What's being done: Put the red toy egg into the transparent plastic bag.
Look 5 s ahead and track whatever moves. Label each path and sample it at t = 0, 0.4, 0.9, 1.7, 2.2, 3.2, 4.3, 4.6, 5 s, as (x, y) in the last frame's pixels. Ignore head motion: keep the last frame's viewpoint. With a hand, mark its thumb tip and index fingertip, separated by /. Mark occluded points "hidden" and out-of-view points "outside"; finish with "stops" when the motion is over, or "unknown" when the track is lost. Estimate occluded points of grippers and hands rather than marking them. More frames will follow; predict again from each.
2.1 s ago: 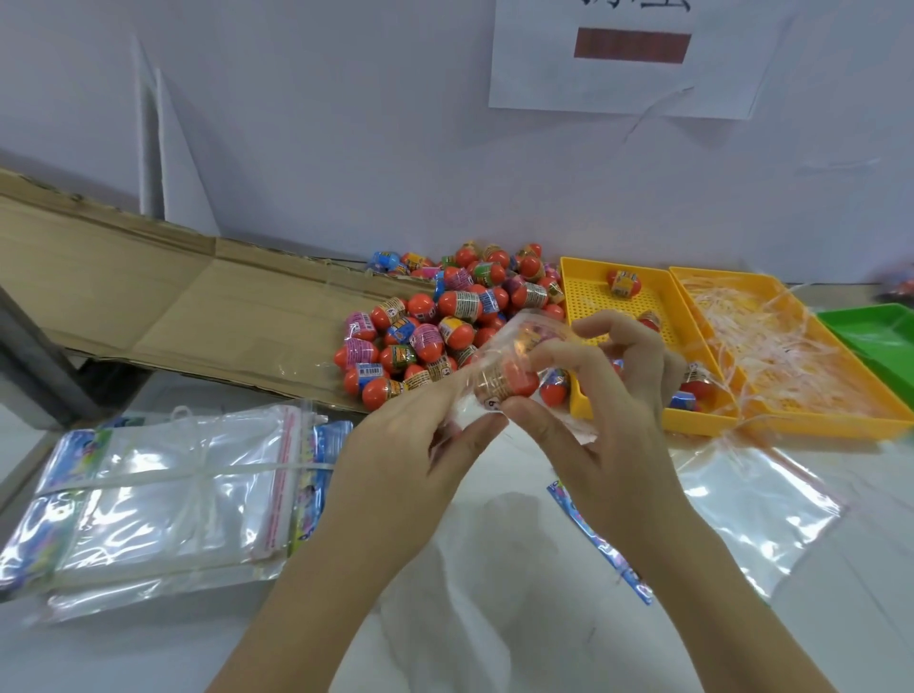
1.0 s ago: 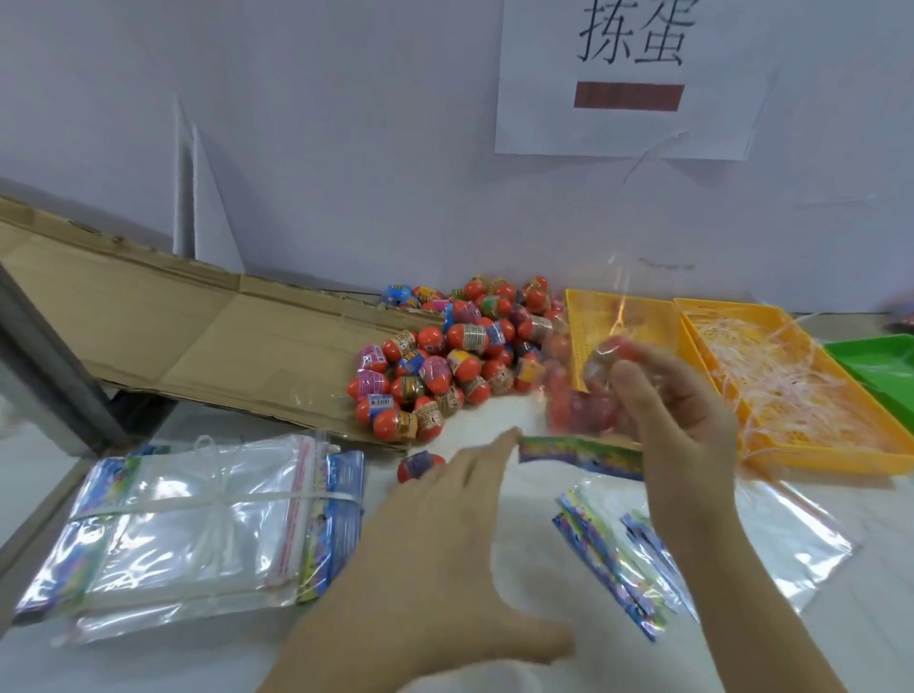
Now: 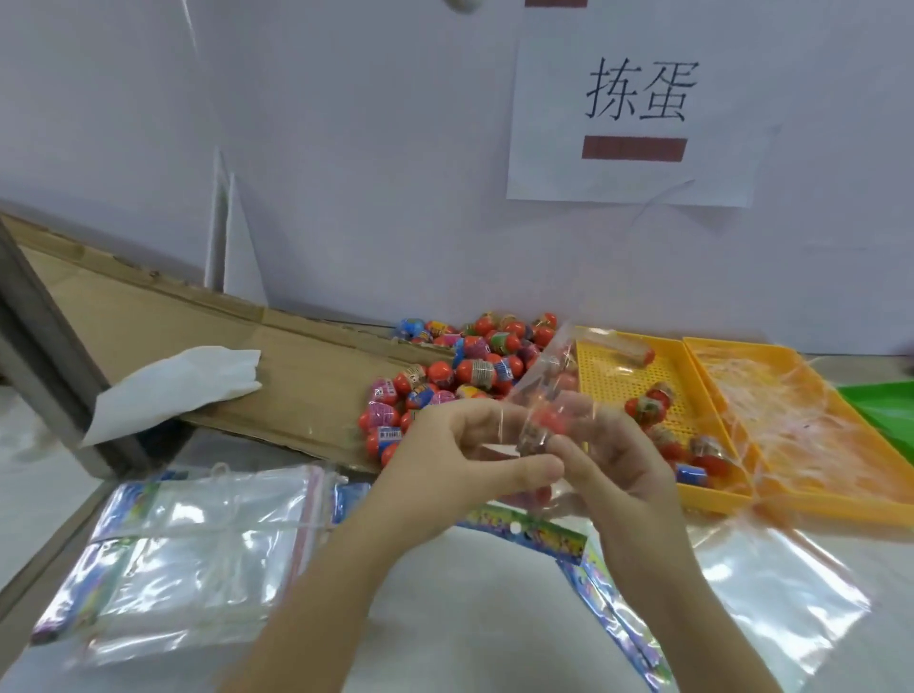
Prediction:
clear plastic bag with colorful header: (550, 443) (442, 410) (396, 391) (481, 409) (485, 418) (390, 391) (449, 408) (439, 430) (439, 433)
red toy egg with orange label: (543, 426) (409, 410) (373, 384) (447, 420) (503, 447) (410, 409) (465, 442) (471, 465) (478, 467)
red toy egg with pink label: (528, 494) (440, 448) (397, 432) (441, 450) (471, 467) (384, 433) (426, 454) (421, 475) (426, 483)
red toy egg with blue label: (424, 505) (424, 505) (441, 474) (478, 410) (444, 423) (348, 387) (405, 401) (401, 433) (400, 440)
red toy egg with tan label: hidden hidden hidden hidden hidden (482, 380) (465, 395) (465, 417) (460, 424)
left hand: (563, 464)/(557, 422) (454, 432)/(450, 410) (393, 382)/(412, 389) (487, 434)/(488, 398) (486, 440)/(495, 398) (384, 389)/(374, 365) (423, 417)/(439, 382) (436, 403)/(440, 377) (387, 379)/(408, 361)
right hand: (553, 450)/(547, 411) (558, 429)/(558, 401) (431, 487)/(431, 468) (499, 374)/(496, 361) (509, 339)/(483, 374) (488, 383)/(485, 368) (479, 383)/(516, 285) (451, 383)/(451, 385) (451, 382)/(449, 365)

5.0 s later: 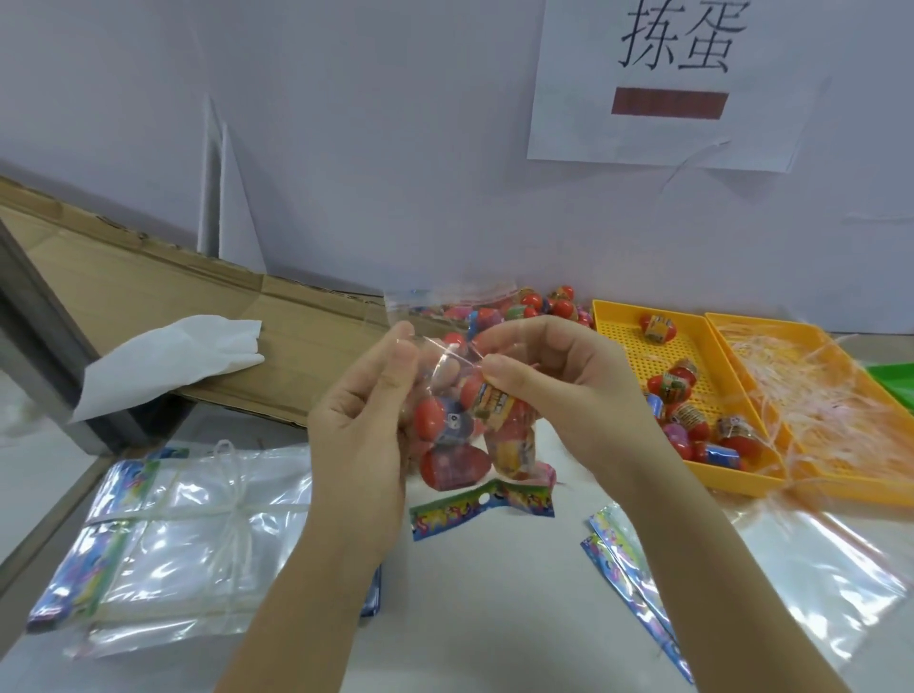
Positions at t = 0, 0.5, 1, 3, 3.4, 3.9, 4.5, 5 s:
clear plastic bag with colorful header: (468, 412) (481, 451) (478, 464) (472, 446) (479, 446) (482, 430) (502, 442) (519, 480)
red toy egg with orange label: (511, 449) (514, 496) (500, 503) (505, 479) (513, 489) (512, 474) (531, 488) (559, 505)
red toy egg with pink label: (454, 466) (463, 506) (466, 513) (455, 496) (456, 500) (453, 471) (472, 480) (493, 501)
red toy egg with blue label: (446, 421) (467, 458) (466, 467) (453, 451) (457, 454) (460, 427) (485, 435) (501, 449)
red toy egg with tan label: (491, 402) (508, 442) (499, 449) (493, 422) (503, 430) (498, 414) (531, 428) (555, 440)
left hand: (412, 352)/(432, 332) (442, 366)/(455, 330) (440, 384)/(474, 361) (414, 375)/(440, 352) (414, 372)/(429, 343) (455, 400)/(461, 385) (457, 399)/(468, 361) (470, 410)/(510, 383)
right hand: (481, 356)/(481, 337) (474, 359)/(465, 338) (535, 339)/(534, 354) outside (564, 396)/(547, 358) (513, 401)/(495, 393) (562, 416)/(550, 385) (591, 425)/(596, 420)

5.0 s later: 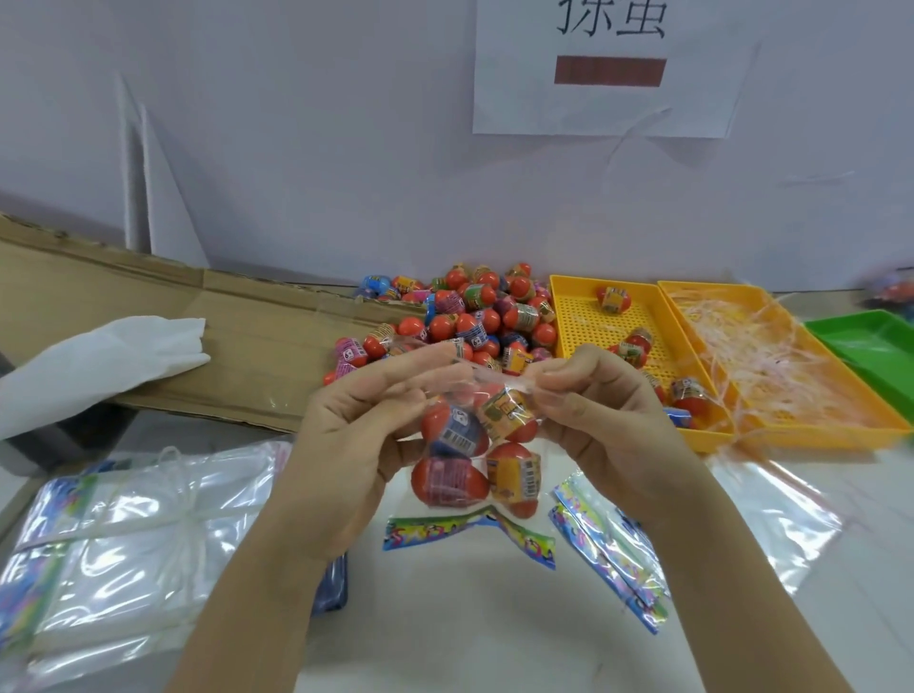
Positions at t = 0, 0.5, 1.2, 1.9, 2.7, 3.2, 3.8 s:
clear plastic bag with colorful header: (474, 457) (471, 474) (473, 437) (477, 449) (501, 469) (500, 461) (487, 469)
red toy egg with orange label: (514, 479) (508, 494) (509, 462) (519, 470) (541, 477) (538, 473) (527, 484)
red toy egg with pink label: (448, 481) (439, 486) (447, 474) (452, 478) (472, 493) (471, 487) (459, 489)
red toy egg with tan label: (507, 414) (513, 423) (493, 399) (502, 414) (515, 415) (517, 412) (516, 422)
left hand: (422, 392)/(459, 360) (417, 395)/(416, 425) (410, 388)/(422, 339) (420, 393)/(449, 376) (440, 382)/(448, 404) (415, 417)/(418, 466) (404, 442)/(422, 459)
right hand: (541, 396)/(546, 391) (558, 402)/(568, 405) (516, 395)/(504, 387) (530, 408)/(547, 397) (548, 398)/(556, 395) (552, 391)/(569, 402) (563, 400)/(572, 408)

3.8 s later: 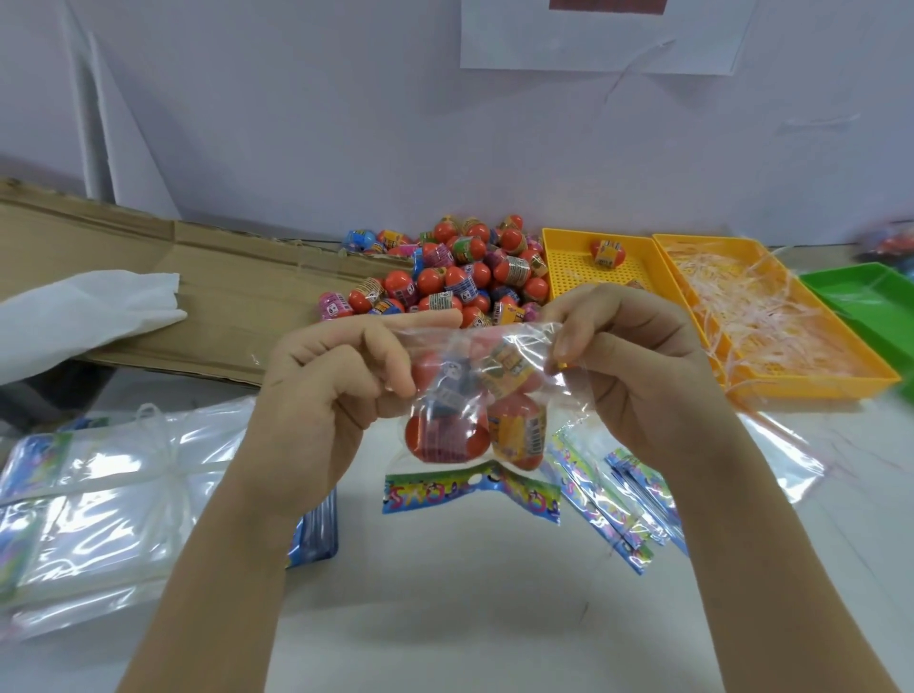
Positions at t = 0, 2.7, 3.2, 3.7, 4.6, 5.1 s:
clear plastic bag with colorful header: (743, 469) hidden (832, 404) (488, 437) (424, 369) (433, 346)
red toy egg with magenta label: hidden (485, 412) (485, 412) (487, 415) (492, 420) (549, 349)

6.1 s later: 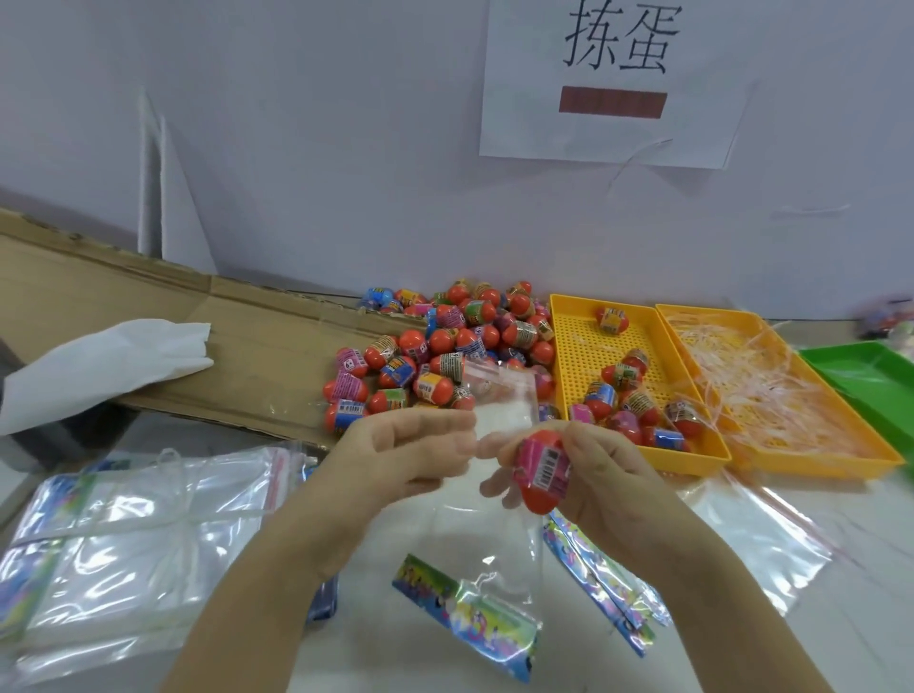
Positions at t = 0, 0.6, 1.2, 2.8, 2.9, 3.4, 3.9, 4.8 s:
clear plastic bag with colorful header: (486, 514) (483, 448) (480, 463) (425, 401) (384, 388) (335, 362) (396, 394) (399, 423)
red toy egg with magenta label: (541, 470) (578, 380) (514, 415) (416, 445) (375, 419) (330, 377) (372, 412) (390, 453)
red toy egg with brown label: hidden hidden hidden hidden hidden (429, 417) (481, 269) (367, 400)
left hand: (482, 449)/(488, 427) (472, 429)/(472, 412) (487, 443)/(486, 425) (433, 403)/(438, 407) (393, 383)/(404, 381) (355, 387)/(356, 356) (411, 429)/(391, 366) (425, 407)/(428, 387)
right hand: (559, 408)/(490, 431) (604, 385)/(595, 333) (539, 416)/(538, 389) (465, 431)/(473, 389) (479, 407)/(480, 376) (404, 428)/(418, 389) (505, 271)/(492, 256) (399, 338)/(376, 358)

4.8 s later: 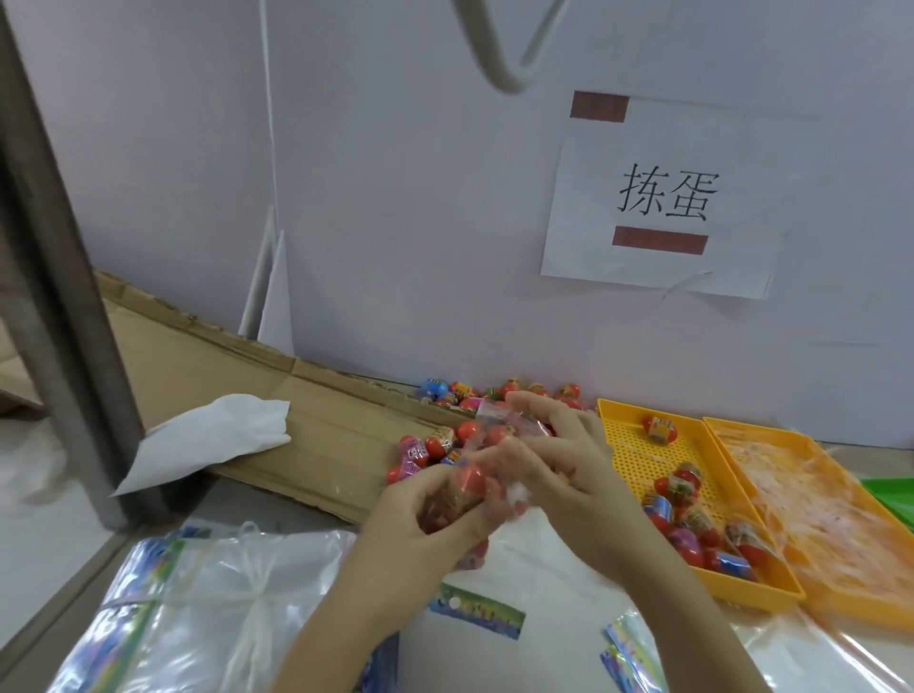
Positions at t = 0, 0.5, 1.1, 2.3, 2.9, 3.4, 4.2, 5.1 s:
clear plastic bag with colorful header: (486, 522) (375, 476) (430, 480) (503, 517) (447, 483) (441, 475) (515, 503) (501, 513)
red toy egg with magenta label: (470, 550) (404, 496) (424, 519) (486, 564) (432, 527) (440, 522) hidden (484, 557)
red toy egg with brown label: (457, 496) (369, 502) (402, 472) (522, 532) (465, 486) (472, 479) (538, 511) (536, 546)
red toy egg with brown and white label: hidden (496, 494) (543, 434) (506, 467) (424, 465) (422, 470) (488, 519) (456, 500)
red toy egg with gray label: hidden hidden hidden hidden (513, 501) (520, 473) (539, 451) (532, 490)
left hand: (513, 509)/(507, 487) (369, 442)/(380, 459) (431, 455)/(433, 459) (529, 529)/(508, 480) (439, 459)/(445, 452) (462, 483)/(448, 437) (534, 555)/(527, 478) (506, 486)/(482, 428)
right hand: (497, 442)/(464, 456) (485, 492)/(483, 460) (535, 434)/(538, 424) (514, 440)/(516, 434) (552, 411)/(550, 385) (510, 475)/(503, 453) (534, 438)/(508, 399) (519, 457)/(503, 453)

